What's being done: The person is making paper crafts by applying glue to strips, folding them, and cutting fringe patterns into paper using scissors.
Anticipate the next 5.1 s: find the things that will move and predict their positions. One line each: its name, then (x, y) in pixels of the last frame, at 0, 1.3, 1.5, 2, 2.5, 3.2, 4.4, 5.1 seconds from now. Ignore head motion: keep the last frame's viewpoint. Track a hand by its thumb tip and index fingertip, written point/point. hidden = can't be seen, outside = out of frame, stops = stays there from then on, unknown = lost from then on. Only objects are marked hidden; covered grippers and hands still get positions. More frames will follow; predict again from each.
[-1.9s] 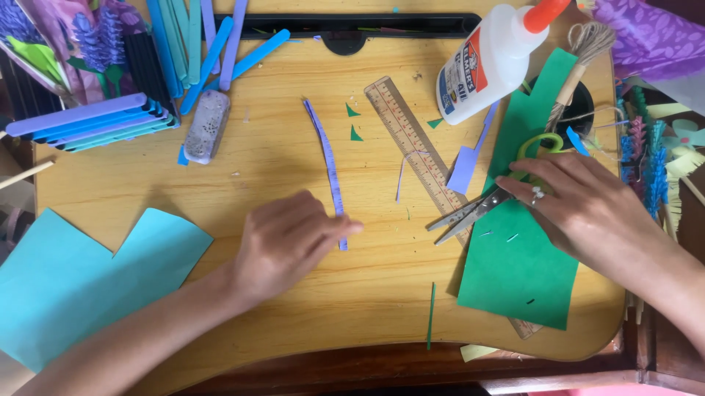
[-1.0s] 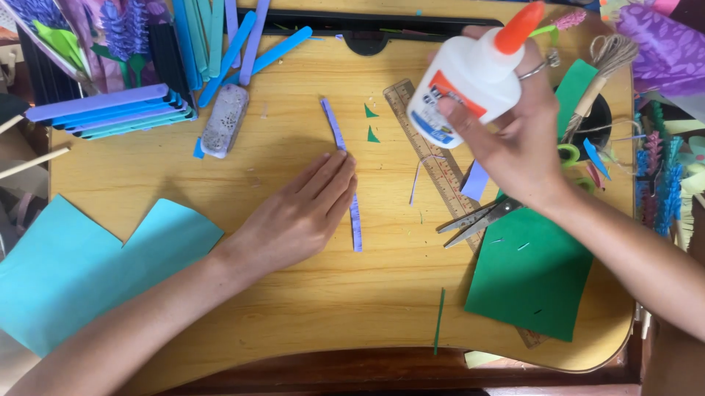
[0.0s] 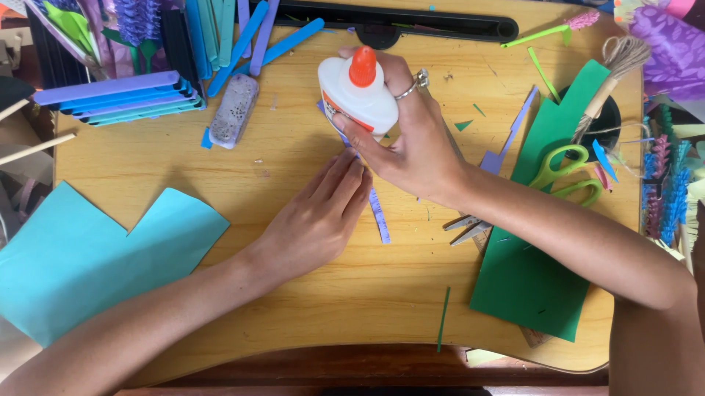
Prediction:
white glue bottle with orange cap: (357, 96) (344, 75) (337, 73) (331, 73) (369, 54) (382, 99) (372, 103) (375, 124)
long purple paper strip: (365, 176) (363, 173) (364, 174) (364, 172) (362, 170) (383, 155) stops
left hand: (354, 202)/(367, 172) (358, 201)/(366, 175) (356, 201)/(366, 175) (356, 200)/(366, 176) (354, 203)/(368, 174) (375, 229)/(386, 209) stops
right hand: (337, 118)/(352, 56) (323, 101)/(331, 36) (320, 99)/(326, 31) (319, 98)/(322, 31) (344, 76)/outside (360, 122)/(374, 59) (354, 125)/(361, 68) (359, 143)/(370, 88)

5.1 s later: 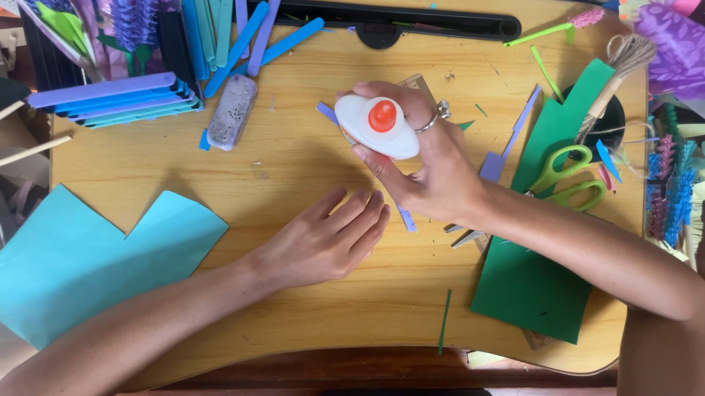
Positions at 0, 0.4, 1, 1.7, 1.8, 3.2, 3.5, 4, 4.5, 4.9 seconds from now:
white glue bottle with orange cap: (377, 125) (400, 124) (425, 130) (421, 146) (420, 151) (445, 167) (459, 172) (448, 176) (459, 183) (463, 182)
long purple paper strip: (403, 213) (403, 213) (403, 213) (403, 213) (403, 213) (403, 213) (403, 213) (384, 157) stops
left hand: (377, 231)/(383, 211) (378, 231)/(384, 211) (378, 230)/(384, 212) (378, 231)/(384, 212) (378, 230)/(384, 212) (375, 222)/(379, 203) (370, 214)/(376, 179) (365, 213)/(385, 163) stops
right hand: (361, 147)/(372, 91) (374, 144)/(392, 89) (399, 153)/(420, 95) (396, 167)/(416, 114) (397, 172)/(418, 119) (420, 186)/(436, 135) (433, 194)/(455, 139) (427, 197)/(440, 146) (435, 203)/(451, 150) (438, 201)/(460, 150)

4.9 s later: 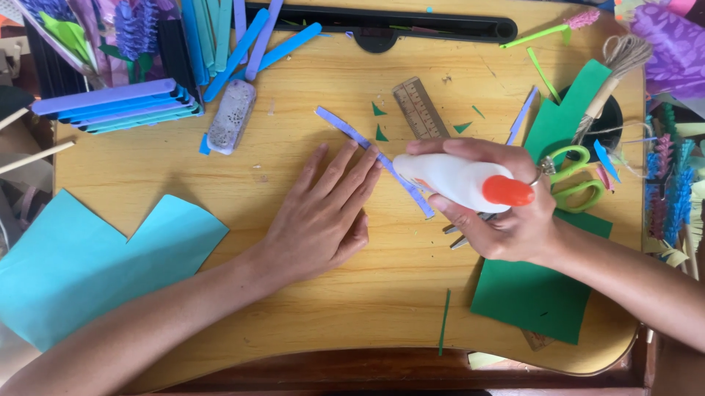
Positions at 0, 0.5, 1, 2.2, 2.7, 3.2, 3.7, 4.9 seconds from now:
white glue bottle with orange cap: (457, 183) (468, 196) (465, 202) (486, 190) (457, 185) (450, 188) (457, 179) (465, 200)
right hand: (434, 201)/(454, 150) (442, 217)/(462, 165) (445, 222)/(461, 175) (458, 207)/(489, 160) (435, 205)/(453, 156) (430, 206)/(448, 160) (435, 200)/(456, 154) (441, 215)/(470, 173)

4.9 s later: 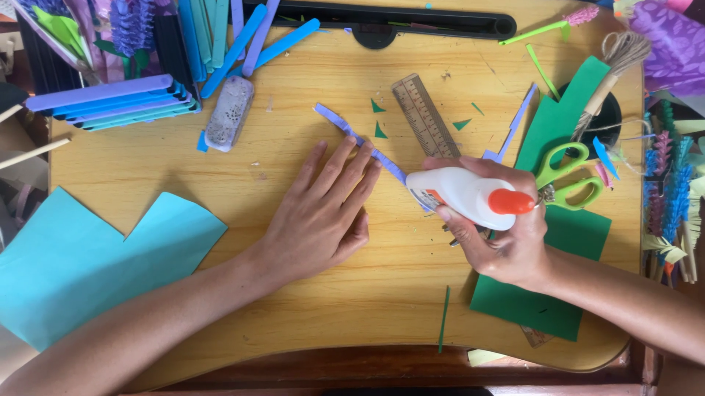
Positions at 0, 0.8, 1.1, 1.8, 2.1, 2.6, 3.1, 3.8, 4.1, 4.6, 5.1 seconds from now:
white glue bottle with orange cap: (465, 197) (492, 199) (477, 204) (469, 215) (470, 210) (497, 199) (461, 194) (474, 183) (489, 182) (446, 181) (438, 188)
right hand: (440, 212)/(469, 170) (470, 217)/(498, 172) (456, 223)/(479, 178) (450, 228)/(471, 189) (457, 226)/(470, 179) (471, 219)/(496, 168) (442, 210)/(462, 167) (453, 204)/(477, 158) (462, 203)/(487, 152) (427, 202)/(444, 154) (422, 202)/(429, 161)

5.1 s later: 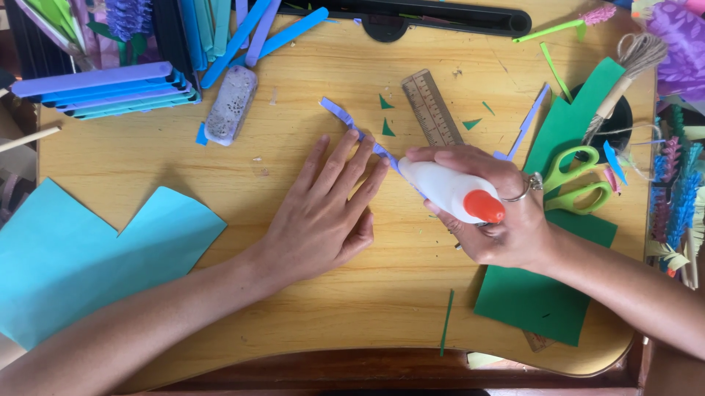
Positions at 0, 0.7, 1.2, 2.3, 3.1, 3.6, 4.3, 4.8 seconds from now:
white glue bottle with orange cap: (452, 190) (478, 161) (543, 124) (549, 86) stops
long purple paper strip: (381, 152) (383, 152) (384, 150) (397, 152) (391, 148) (392, 152) (388, 148) (388, 148)
left hand: (366, 211)/(386, 161) (364, 211)/(387, 161) (367, 210)/(391, 160) (322, 131)/(342, 109) (352, 152)/(312, 170) (341, 147)/(344, 137) (110, 152)/(80, 88) (250, 183)/(266, 150)
right hand: (433, 203)/(445, 162) (451, 182)/(476, 131) (508, 136)/(561, 90) (519, 97)/(581, 44) (428, 251)/(430, 252) (448, 190)/(444, 186) (613, 207)/(577, 192) (624, 198)/(592, 186)

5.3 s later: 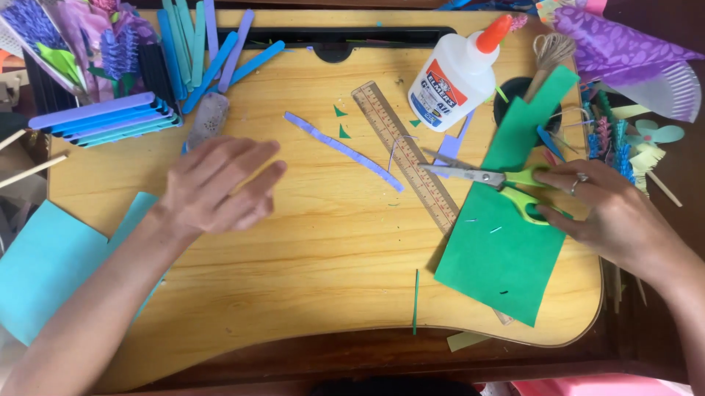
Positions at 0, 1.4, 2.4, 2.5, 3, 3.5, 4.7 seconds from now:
long purple paper strip: (345, 150) (353, 156) (330, 80) (332, 68) (290, 84) (303, 79) (287, 100)
green-handled scissors: (496, 179) (665, 200) (675, 199) (673, 195) (634, 175) (649, 190) (643, 195)
left hand: (266, 190)/(281, 174) (308, 144)/(328, 126) (314, 96)/(312, 91) (320, 84)/(317, 77) (282, 92)/(285, 79) (290, 106)/(293, 78) (333, 210)/(342, 196)
right hand: (542, 215)/(534, 179) (647, 225)/(644, 202) (638, 221)/(643, 201) (636, 215)/(641, 200) (606, 200)/(607, 193) (619, 211)/(620, 203) (613, 217)/(608, 216)

